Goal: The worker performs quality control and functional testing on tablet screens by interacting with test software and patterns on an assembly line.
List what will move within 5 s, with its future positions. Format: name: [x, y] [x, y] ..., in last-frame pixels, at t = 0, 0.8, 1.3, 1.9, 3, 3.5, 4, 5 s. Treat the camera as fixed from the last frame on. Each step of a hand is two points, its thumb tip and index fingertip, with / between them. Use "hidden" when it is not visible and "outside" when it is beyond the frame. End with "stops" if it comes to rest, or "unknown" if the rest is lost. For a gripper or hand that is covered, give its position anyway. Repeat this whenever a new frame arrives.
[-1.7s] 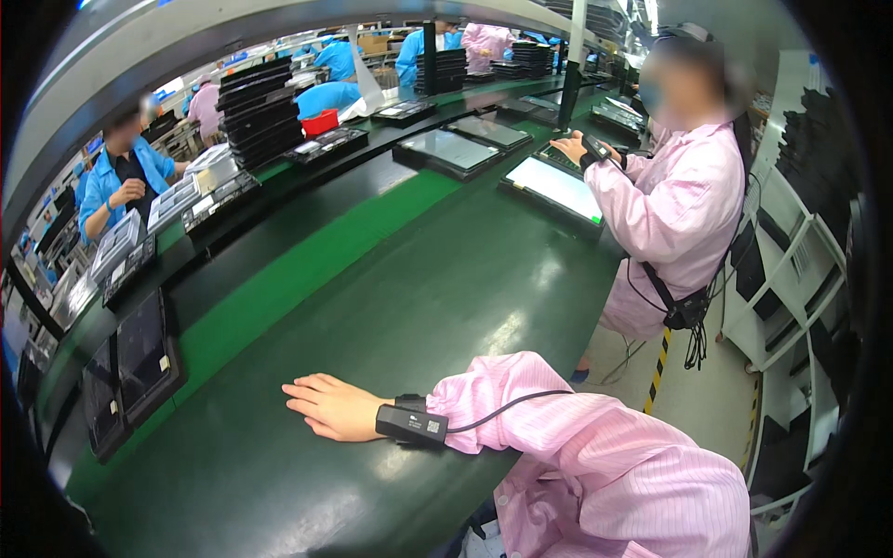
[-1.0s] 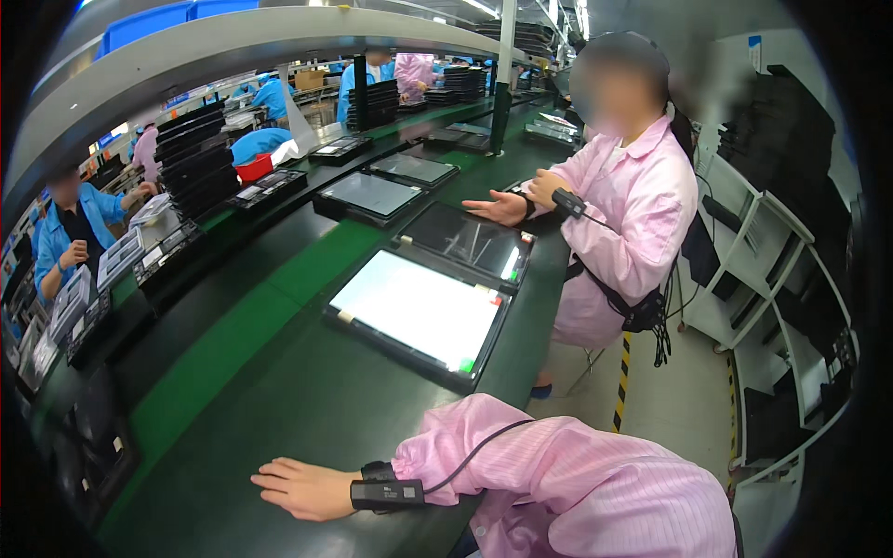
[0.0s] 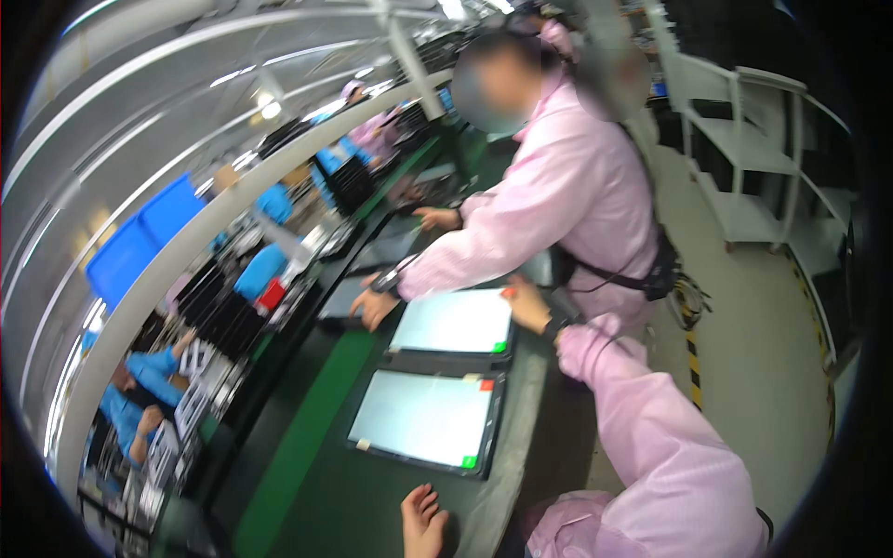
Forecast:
black tray holding two tablets: [442, 364] [425, 457] outside outside stops
left hand: [444, 514]/[426, 488] outside outside outside outside outside stops
right hand: [499, 297]/[506, 280] [493, 359]/[492, 360] [464, 483]/[456, 467] [486, 530]/[472, 527] [427, 505]/[423, 503] [441, 461]/[432, 462] [446, 476]/[439, 476] [466, 552]/[439, 551]

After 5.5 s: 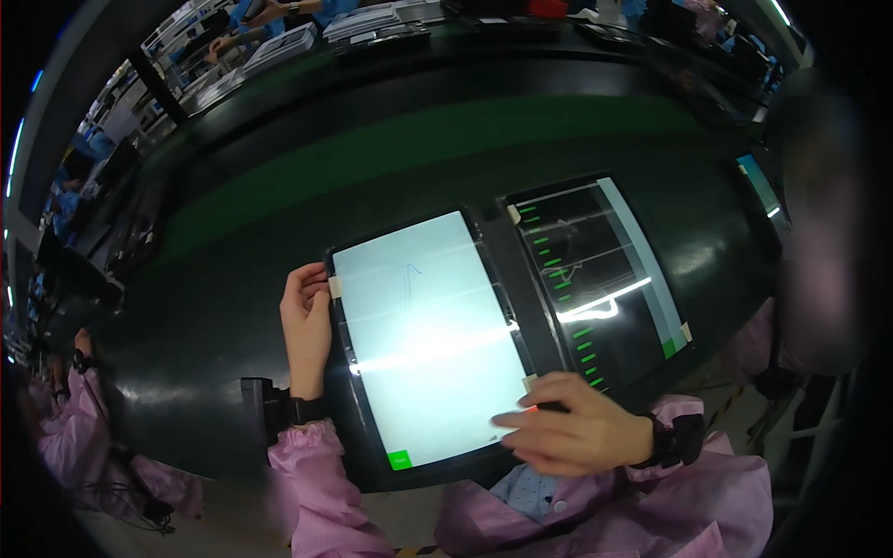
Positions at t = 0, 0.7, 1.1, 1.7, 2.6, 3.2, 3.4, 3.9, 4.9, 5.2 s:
left hand: [324, 289]/[323, 265] [312, 301]/[309, 275] [337, 328]/[310, 272] [337, 326]/[310, 275] [316, 318]/[286, 273] [316, 304]/[318, 267] [325, 296]/[327, 259] [354, 331]/[356, 293] [331, 326]/[327, 270] [316, 308]/[315, 256]
right hand: [528, 456]/[511, 437] [593, 321]/[576, 289] [615, 281]/[606, 258] [618, 281]/[606, 253] [631, 277]/[623, 245] [555, 233]/[531, 207] [557, 233]/[534, 210] [578, 253]/[555, 230] [661, 328]/[644, 299] [658, 329]/[643, 300]

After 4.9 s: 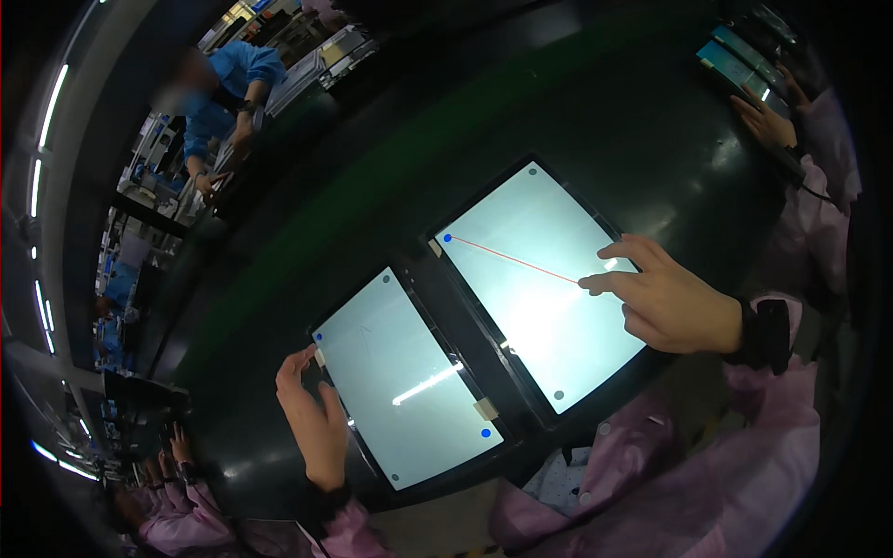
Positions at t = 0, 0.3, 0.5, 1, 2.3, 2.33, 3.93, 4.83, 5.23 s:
left hand: [324, 392]/[302, 354] [316, 377]/[298, 341] [324, 382]/[306, 346] [413, 449]/[402, 416] [349, 400]/[324, 362] [356, 405]/[332, 366] [404, 472]/[372, 438] [329, 459]/[312, 445] [347, 342]/[340, 312]
right hand: [631, 310]/[597, 286] [626, 312]/[596, 288] [628, 311]/[596, 285] [633, 317]/[597, 286] [650, 322]/[612, 293] [650, 322]/[613, 293] [657, 320]/[612, 293] [690, 319]/[656, 285] [576, 203]/[544, 173]

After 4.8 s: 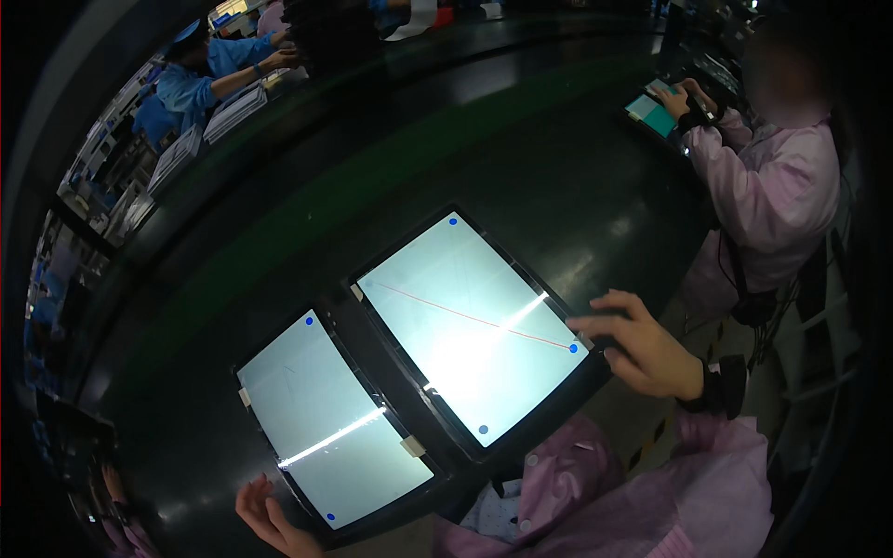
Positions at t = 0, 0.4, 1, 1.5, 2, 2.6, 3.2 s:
left hand: [268, 497]/[249, 482] [281, 379]/[275, 349] [300, 358]/[302, 323] [311, 446]/[317, 408] [330, 509]/[331, 474] [330, 509]/[329, 480] [330, 512]/[327, 481]
right hand: [614, 352]/[580, 324] [504, 252]/[475, 224] [497, 247]/[471, 222] [522, 335]/[496, 310] [525, 310]/[492, 279] [499, 258]/[472, 235] [530, 404]/[494, 378]

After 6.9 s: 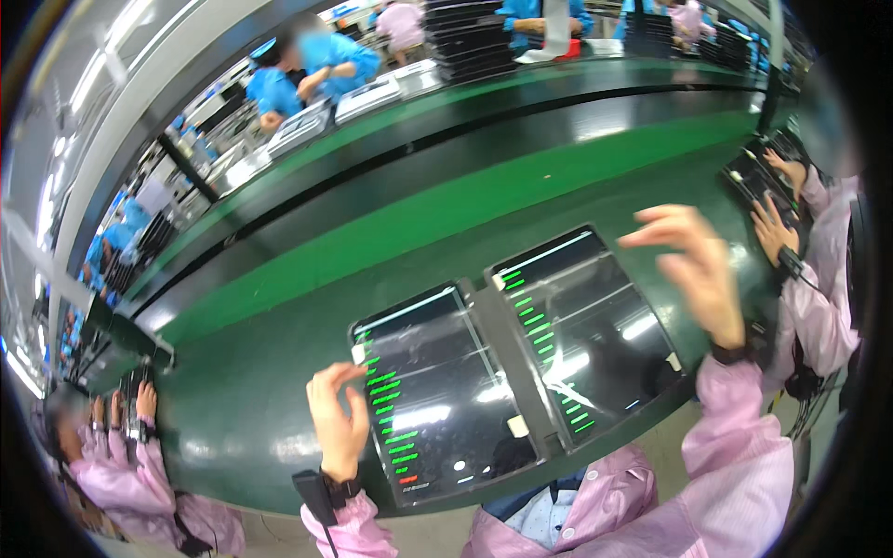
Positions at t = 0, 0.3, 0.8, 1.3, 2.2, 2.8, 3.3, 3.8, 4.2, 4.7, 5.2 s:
left hand: [362, 390]/[358, 362] [365, 402]/[367, 383] [366, 409]/[372, 387] [359, 373]/[356, 347] [360, 349]/[365, 316] [362, 398]/[365, 364] [404, 522]/[399, 488] [492, 494]/[511, 460] [455, 363]/[468, 320] [470, 405]/[491, 361] [476, 499]/[501, 463]
right hand: [703, 295]/[687, 266] [629, 309]/[611, 291] [627, 320]/[606, 302] [624, 282]/[609, 264] [613, 254]/[598, 238] [638, 271]/[626, 257] [698, 406]/[688, 373] [628, 456]/[608, 430] [591, 318]/[568, 289] [588, 369]/[566, 333] [631, 433]/[605, 404]

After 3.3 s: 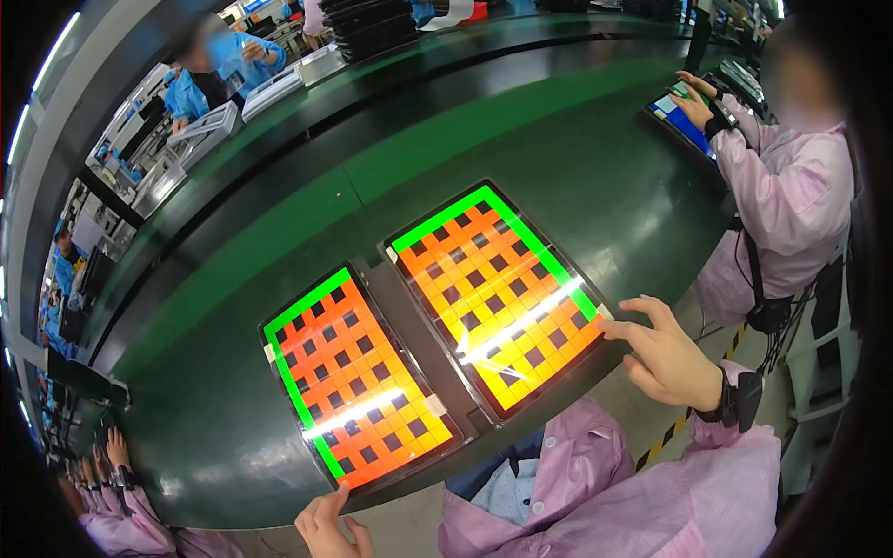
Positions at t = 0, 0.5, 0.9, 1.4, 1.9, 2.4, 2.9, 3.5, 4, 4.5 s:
left hand: [353, 524]/[334, 492] [426, 484]/[431, 448] [346, 359]/[345, 314] [375, 399]/[384, 351] [412, 491]/[422, 453] [334, 487]/[329, 454] [349, 348]/[345, 307] [352, 389]/[352, 347] [339, 359]/[335, 314] [337, 399]/[331, 353]
right hand: [631, 361]/[611, 329] [559, 426]/[528, 403] [480, 288]/[449, 262] [491, 342]/[457, 308] [554, 404]/[513, 379] [553, 301]/[517, 270] [451, 283]/[428, 253] [479, 308]/[454, 279] [491, 294]/[464, 261] [510, 300]/[485, 269]

